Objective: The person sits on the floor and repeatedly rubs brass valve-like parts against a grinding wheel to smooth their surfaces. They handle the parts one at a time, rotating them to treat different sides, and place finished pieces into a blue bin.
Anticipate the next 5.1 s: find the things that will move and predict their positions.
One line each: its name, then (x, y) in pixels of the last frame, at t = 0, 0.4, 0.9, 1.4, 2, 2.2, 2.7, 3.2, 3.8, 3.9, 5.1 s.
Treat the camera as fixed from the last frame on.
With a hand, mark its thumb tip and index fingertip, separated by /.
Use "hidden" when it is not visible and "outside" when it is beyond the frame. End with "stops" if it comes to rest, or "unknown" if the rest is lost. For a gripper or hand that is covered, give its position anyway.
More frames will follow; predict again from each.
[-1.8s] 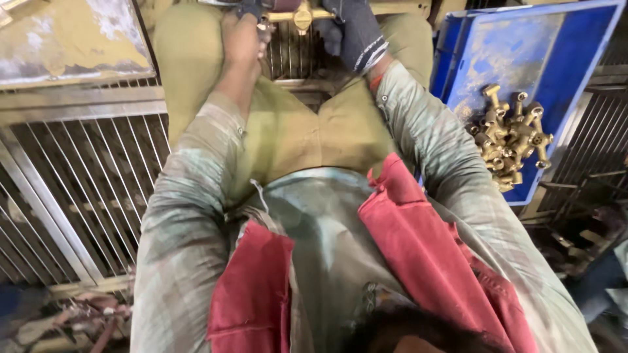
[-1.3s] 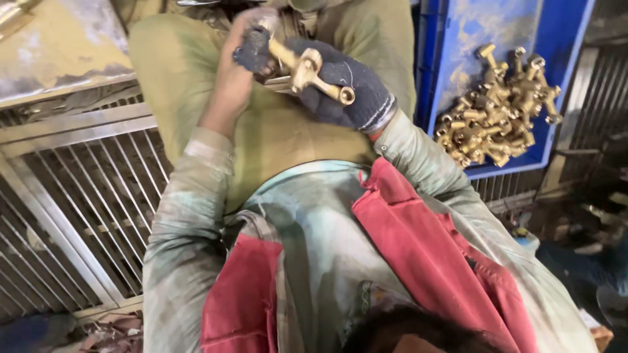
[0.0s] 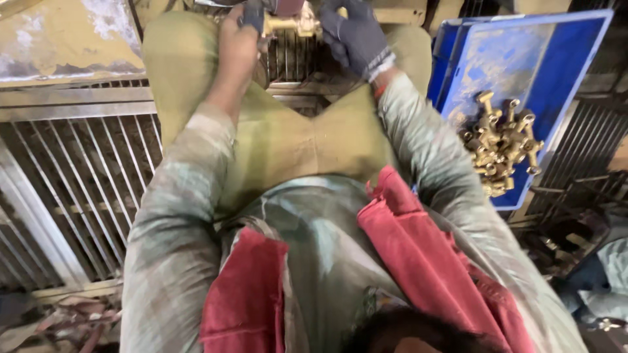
brass valve body: (304, 23) (311, 15) (302, 15) (302, 80) (322, 54) (318, 32) (314, 30) (298, 14) (304, 18) (299, 14) (297, 28)
left hand: (254, 24)/(255, 2) (257, 46)/outside (254, 8)/(260, 2) (248, 41)/(250, 34) (270, 37)/(272, 18) (266, 19)/(267, 7) (277, 23)/(280, 21) (256, 15)/(255, 1) (262, 33)/outside (259, 30)/outside (273, 76)/(265, 26)
right hand: (324, 14)/(327, 21) (330, 19)/(339, 2) outside/(324, 4) (351, 78)/(330, 64) (370, 70)/(365, 46) (353, 66)/(365, 25) (348, 40)/(354, 18) (341, 16)/(338, 11) (348, 30)/(344, 7) (344, 29)/(338, 9) unknown

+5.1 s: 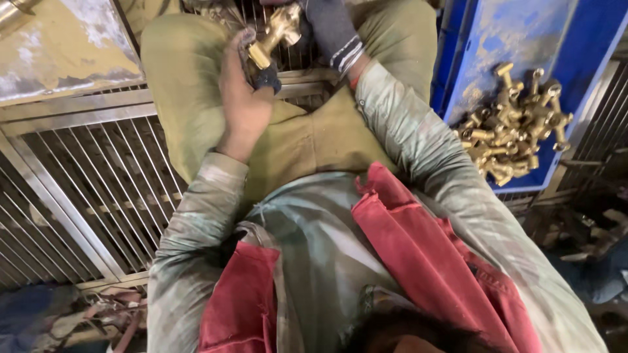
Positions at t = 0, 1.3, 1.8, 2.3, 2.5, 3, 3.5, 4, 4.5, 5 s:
brass valve body: (282, 26) (301, 21) (290, 15) (289, 10) (310, 31) (308, 41) (305, 28) (294, 21) (294, 8) (287, 11)
left hand: (263, 80)/(247, 30) (231, 44)/(222, 8) (237, 30)/(240, 13) (236, 3)/(242, 6) (251, 57)/(253, 48) (263, 33)/(254, 2) (270, 13)/(276, 5) (253, 21)/(258, 19) (253, 26)/outside (246, 31)/outside

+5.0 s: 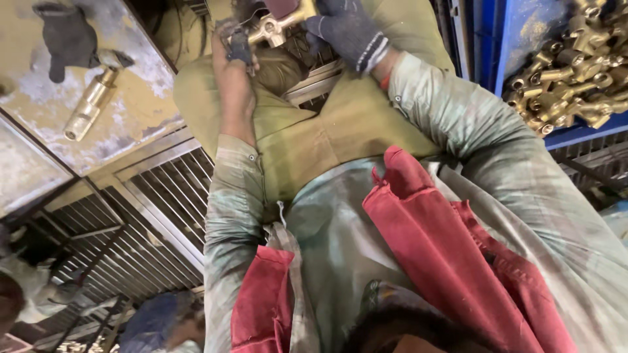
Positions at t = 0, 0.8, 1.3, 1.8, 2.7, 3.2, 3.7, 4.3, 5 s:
brass valve body: (271, 28) (235, 49) (242, 49) (253, 30) (201, 67) (242, 45) (194, 112) (200, 103) (220, 48)
left hand: (245, 57)/(230, 25) (267, 88)/(225, 57) (265, 89)/(242, 59) (247, 61)/(235, 40) (228, 57)/(208, 35) (244, 49)/(247, 43) (283, 96)/(254, 77) (271, 79)/(264, 52) (260, 54)/(258, 38)
right hand: (312, 23)/(309, 23) (310, 14)/(304, 14) (288, 28)/(283, 22) (305, 21)/(304, 13) (301, 31)/(297, 13) (294, 18)/(301, 28) (344, 27)/(314, 28) (311, 71)/(303, 39) (272, 43)/(271, 39)

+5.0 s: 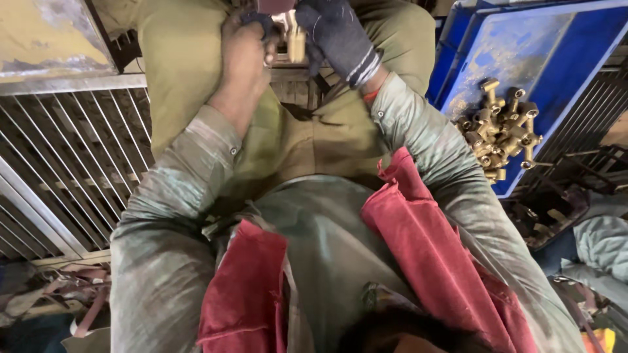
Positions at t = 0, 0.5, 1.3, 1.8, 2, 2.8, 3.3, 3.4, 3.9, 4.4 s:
brass valve body: (292, 24) (297, 65) (63, 9) (51, 11) (43, 12) outside outside outside outside hidden
brass valve body: (494, 103) (494, 103) hidden hidden hidden (324, 114) (337, 119) (337, 115) (326, 79) (331, 80)
left hand: (260, 26)/(264, 8) (254, 29)/(262, 8) (78, 29)/(85, 14) (124, 62)/(119, 42) (107, 58)/(92, 27) (250, 48)/(263, 36) (274, 57)/(290, 53) (281, 71)/(298, 65) (254, 52)/(265, 52) (289, 75)/(299, 55)
right hand: (298, 28)/(295, 22) (307, 48)/(305, 29) (473, 94)/(481, 82) (497, 84)/(500, 83) (495, 81)/(498, 83) (354, 85)/(308, 87) (342, 129)/(324, 105) (349, 128)/(341, 101) (336, 101)/(357, 46) (334, 89)/(341, 59)

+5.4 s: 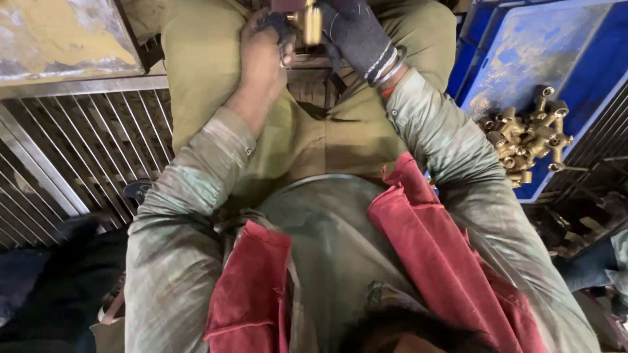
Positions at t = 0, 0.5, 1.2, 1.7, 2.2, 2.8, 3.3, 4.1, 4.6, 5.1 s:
brass valve body: (308, 17) (311, 10) (311, 23) (286, 7) (299, 20) (305, 9) (306, 15) (285, 3) (300, 1) outside
left hand: (276, 34)/(272, 10) (274, 24)/(284, 2) (248, 7)/(263, 12) (238, 3)/outside (285, 37)/(270, 11) (255, 5)/outside (267, 5)/(284, 20) outside outside outside
right hand: (317, 28)/(321, 28) (329, 29)/(330, 14) (366, 27)/(361, 18) outside outside outside/(347, 2) (339, 18)/outside outside outside/(331, 2) outside

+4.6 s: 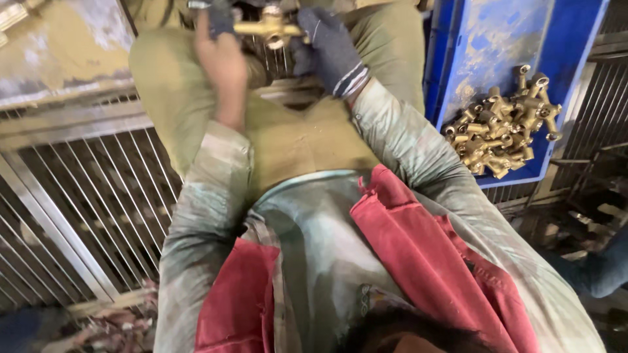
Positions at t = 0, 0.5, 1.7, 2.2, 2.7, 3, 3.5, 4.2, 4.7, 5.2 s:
brass valve body: (273, 27) (279, 27) (249, 31) (265, 37) (280, 28) (285, 31) (313, 48) (248, 31) (288, 35) (277, 30)
left hand: (222, 22)/(218, 4) (233, 27)/(233, 10) (203, 26)/(209, 18) (244, 55)/(237, 34) (241, 35)/(250, 36) (270, 28)/(277, 24) (258, 51)/(275, 46) (201, 30)/(205, 23) (273, 46)/(250, 29) (228, 27)/(243, 27)
right hand: (305, 14)/(299, 24) (300, 15)/(299, 17) (288, 21)/(282, 28) (282, 27)/(271, 38) (304, 15)/(310, 24) (299, 37)/(315, 24) (326, 45)/(349, 9) (285, 7)/(277, 18) (311, 18)/(291, 21) (310, 30)/(308, 21)

